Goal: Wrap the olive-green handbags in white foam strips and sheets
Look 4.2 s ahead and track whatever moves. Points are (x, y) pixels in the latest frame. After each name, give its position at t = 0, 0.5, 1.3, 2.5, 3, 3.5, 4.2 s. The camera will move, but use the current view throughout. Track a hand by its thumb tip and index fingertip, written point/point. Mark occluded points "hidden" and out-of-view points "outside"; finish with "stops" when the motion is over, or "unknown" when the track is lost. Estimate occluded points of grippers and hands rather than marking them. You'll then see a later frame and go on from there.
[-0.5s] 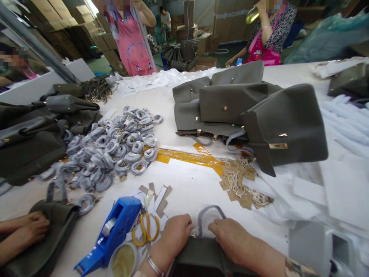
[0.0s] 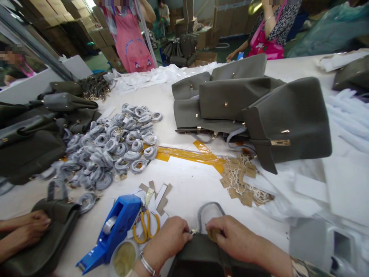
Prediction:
olive-green handbag: (206, 257) (214, 259) (221, 265) (220, 260) (214, 257) (216, 253) (223, 257)
brown hang tag with string: (214, 233) (204, 228) (203, 235) (211, 235) (181, 221) (182, 222) (191, 214)
left hand: (190, 236)/(190, 236) (192, 234)/(193, 242) (201, 239)/(203, 245) (202, 226)/(211, 226) (181, 211)/(175, 225) (181, 213)/(173, 220) (185, 204)/(187, 197)
right hand: (220, 237)/(211, 241) (209, 242)/(208, 253) (209, 240)/(203, 244) (210, 234)/(203, 233) (217, 238)/(212, 243) (210, 210)/(201, 202) (229, 215)/(220, 206)

